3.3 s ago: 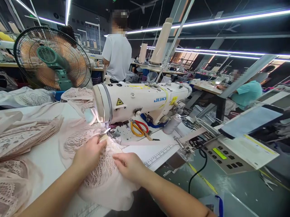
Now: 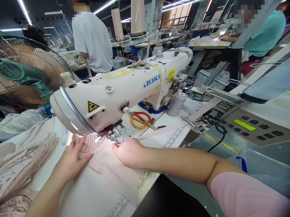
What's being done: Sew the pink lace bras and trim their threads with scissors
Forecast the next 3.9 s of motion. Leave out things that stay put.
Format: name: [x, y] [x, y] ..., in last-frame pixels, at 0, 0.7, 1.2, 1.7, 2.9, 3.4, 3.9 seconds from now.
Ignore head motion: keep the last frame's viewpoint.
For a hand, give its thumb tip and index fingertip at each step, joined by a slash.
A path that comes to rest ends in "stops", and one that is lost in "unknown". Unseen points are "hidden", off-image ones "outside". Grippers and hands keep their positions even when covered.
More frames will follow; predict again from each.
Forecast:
pink lace bra: [100, 154] [96, 150] [90, 144] [83, 142] [74, 137] [72, 133] [67, 115]
right hand: [121, 159]/[113, 147] [137, 167]/[135, 164] [130, 161]/[126, 157] [126, 156]/[118, 150] [123, 158]/[118, 151] [123, 158]/[117, 151] [123, 155]/[117, 152]

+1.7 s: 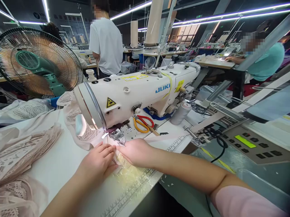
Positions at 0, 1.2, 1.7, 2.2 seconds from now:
pink lace bra: [88, 136] [80, 129] [78, 126] [75, 108]
left hand: [117, 161]/[117, 154] [109, 152]/[109, 143] [89, 139]/[81, 140] [84, 123]/[84, 117]

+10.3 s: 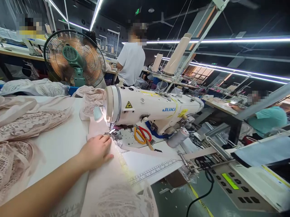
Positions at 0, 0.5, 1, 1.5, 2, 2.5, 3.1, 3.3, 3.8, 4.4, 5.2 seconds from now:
pink lace bra: [113, 184] [116, 184] [112, 180] [109, 176] [103, 171] [101, 169] [99, 165] [93, 168] stops
left hand: [112, 154]/[112, 141] [112, 154]/[111, 140] [110, 152]/[111, 147] [116, 155]/[113, 159] [116, 155]/[116, 153] [115, 154]/[114, 145] [111, 148]/[109, 138] [100, 149]/[107, 141] [106, 164]/[103, 166] [101, 152]/[109, 155] [101, 145]/[110, 146]

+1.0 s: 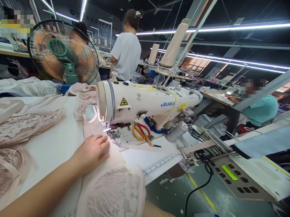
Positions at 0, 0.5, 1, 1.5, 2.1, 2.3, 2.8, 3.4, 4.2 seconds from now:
pink lace bra: [111, 181] [107, 178] [100, 174] [98, 172] [95, 168] [90, 170] stops
left hand: [107, 152]/[108, 147] [113, 155]/[111, 159] [114, 155]/[114, 152] [113, 154]/[112, 145] [109, 148]/[106, 137] [97, 149]/[104, 141] [104, 165]/[100, 168] [98, 153]/[107, 155] [98, 145]/[108, 145]

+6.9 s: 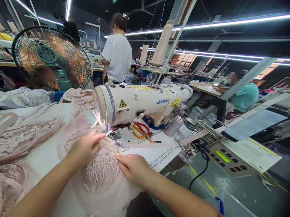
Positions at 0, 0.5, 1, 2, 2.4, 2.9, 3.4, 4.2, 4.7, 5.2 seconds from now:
pink lace bra: [97, 166] [99, 167] [100, 166] [102, 161] [103, 160] [102, 152] [101, 148] [99, 145] [102, 142] [95, 139]
left hand: [96, 142]/[105, 137] [93, 153]/[106, 145] [97, 151]/[108, 141] [98, 142]/[104, 138] [104, 148]/[103, 145] [98, 161]/[96, 140] [90, 151]/[91, 133] [90, 140]/[88, 124] [98, 139]/[95, 134] [110, 168]/[116, 156]
right hand: [121, 165]/[115, 161] [122, 164]/[116, 162] [122, 160]/[118, 161] [120, 152]/[116, 150] [122, 154]/[120, 153] [122, 153]/[118, 151] [123, 156]/[112, 142] [124, 156]/[114, 146] [127, 157]/[118, 151] [135, 165]/[126, 163]

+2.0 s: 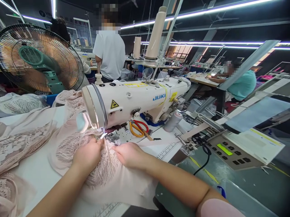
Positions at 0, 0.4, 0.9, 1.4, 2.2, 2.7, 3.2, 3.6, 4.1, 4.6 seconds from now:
pink lace bra: [100, 166] [101, 165] [99, 156] [98, 151] [96, 149] [98, 146] [90, 143] [84, 137] [82, 132] [79, 129]
left hand: [95, 146]/[102, 141] [100, 152]/[100, 149] [96, 166]/[92, 144] [87, 156]/[87, 136] [86, 144]/[83, 128] [94, 143]/[91, 137] [108, 173]/[115, 159] [99, 167]/[113, 155] [96, 157]/[110, 150] [96, 152]/[108, 146]
right hand: [119, 154]/[114, 153] [120, 156]/[118, 155] [121, 155]/[117, 154] [122, 158]/[110, 144] [122, 158]/[111, 148] [126, 159]/[116, 154] [135, 166]/[125, 165] [129, 160]/[117, 155] [126, 156]/[114, 146] [127, 162]/[116, 155]

